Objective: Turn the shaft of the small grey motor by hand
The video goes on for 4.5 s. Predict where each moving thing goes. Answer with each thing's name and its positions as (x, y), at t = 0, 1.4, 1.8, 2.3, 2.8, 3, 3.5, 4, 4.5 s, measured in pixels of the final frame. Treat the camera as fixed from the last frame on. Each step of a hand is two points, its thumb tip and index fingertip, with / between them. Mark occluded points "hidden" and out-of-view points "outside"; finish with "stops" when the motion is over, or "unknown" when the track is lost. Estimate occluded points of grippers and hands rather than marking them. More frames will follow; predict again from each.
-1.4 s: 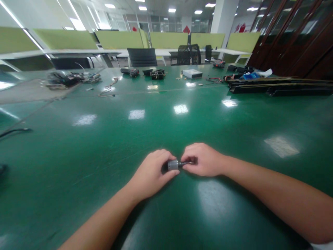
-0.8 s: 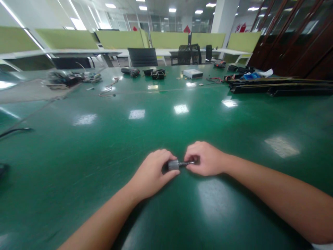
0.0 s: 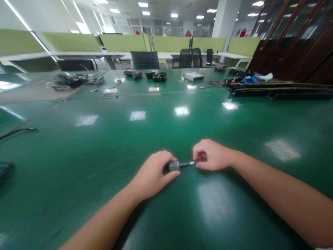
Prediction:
right hand: (198, 166)/(197, 164) (186, 169)/(183, 167) (187, 169)/(185, 167) (189, 168)/(188, 168) (194, 167)/(193, 165) (198, 164)/(197, 163) (196, 166)/(195, 164) (188, 167)/(183, 165) (186, 170)/(182, 167)

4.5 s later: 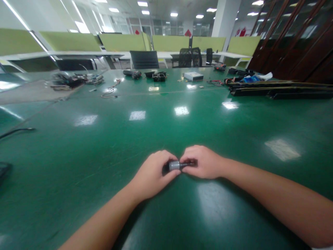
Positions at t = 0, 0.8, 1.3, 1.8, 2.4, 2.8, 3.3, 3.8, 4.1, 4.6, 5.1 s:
right hand: (185, 170)/(182, 167) (186, 169)/(183, 168) (187, 170)/(185, 168) (186, 171)/(187, 167) (195, 166)/(195, 164) (196, 165)/(196, 164) (187, 169)/(181, 166) (185, 169)/(181, 167) (184, 170)/(179, 167) (183, 170)/(181, 168) (186, 169)/(184, 168)

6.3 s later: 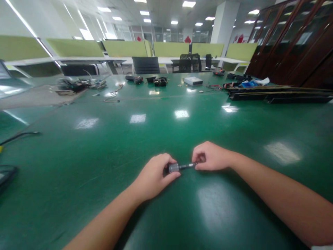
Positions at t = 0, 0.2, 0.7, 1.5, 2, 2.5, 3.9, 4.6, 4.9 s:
right hand: (197, 168)/(195, 165) (191, 171)/(190, 167) (182, 173)/(181, 170) (183, 172)/(180, 169) (180, 172)/(179, 170) (181, 173)/(181, 172) (192, 173)/(192, 169) (183, 173)/(180, 170) (183, 173)/(182, 170)

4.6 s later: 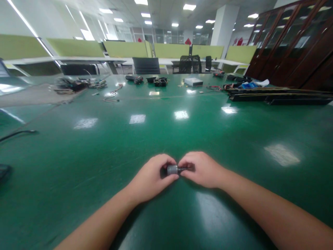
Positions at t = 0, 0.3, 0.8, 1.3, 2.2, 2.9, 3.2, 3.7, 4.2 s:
right hand: (182, 173)/(180, 171) (183, 174)/(181, 170) (182, 174)/(180, 172) (182, 175)/(181, 172) (186, 174)/(186, 172) (201, 169)/(199, 169) (198, 171)/(196, 170) (188, 175)/(185, 171) (186, 173)/(183, 171)

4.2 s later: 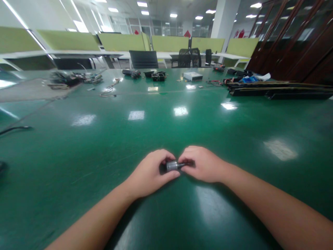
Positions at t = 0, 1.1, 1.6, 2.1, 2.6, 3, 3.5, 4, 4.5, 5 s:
right hand: (183, 169)/(180, 166) (182, 170)/(181, 168) (188, 170)/(187, 169) (198, 169)/(195, 169) (192, 170)/(190, 168) (179, 170)/(178, 167) (180, 170)/(178, 168) (181, 171)/(180, 169) (185, 171)/(184, 169) (199, 167)/(197, 167)

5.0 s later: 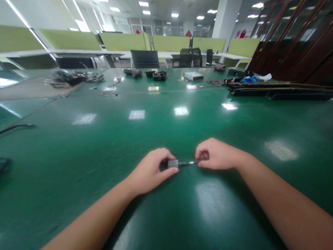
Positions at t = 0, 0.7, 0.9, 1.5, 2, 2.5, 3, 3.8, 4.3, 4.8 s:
right hand: (201, 165)/(198, 165) (185, 169)/(181, 165) (185, 168)/(180, 165) (182, 169)/(181, 168) (183, 170)/(182, 168) (186, 169)/(186, 167) (190, 168)/(189, 167) (196, 167)/(194, 166) (184, 170)/(180, 166) (184, 169)/(181, 167)

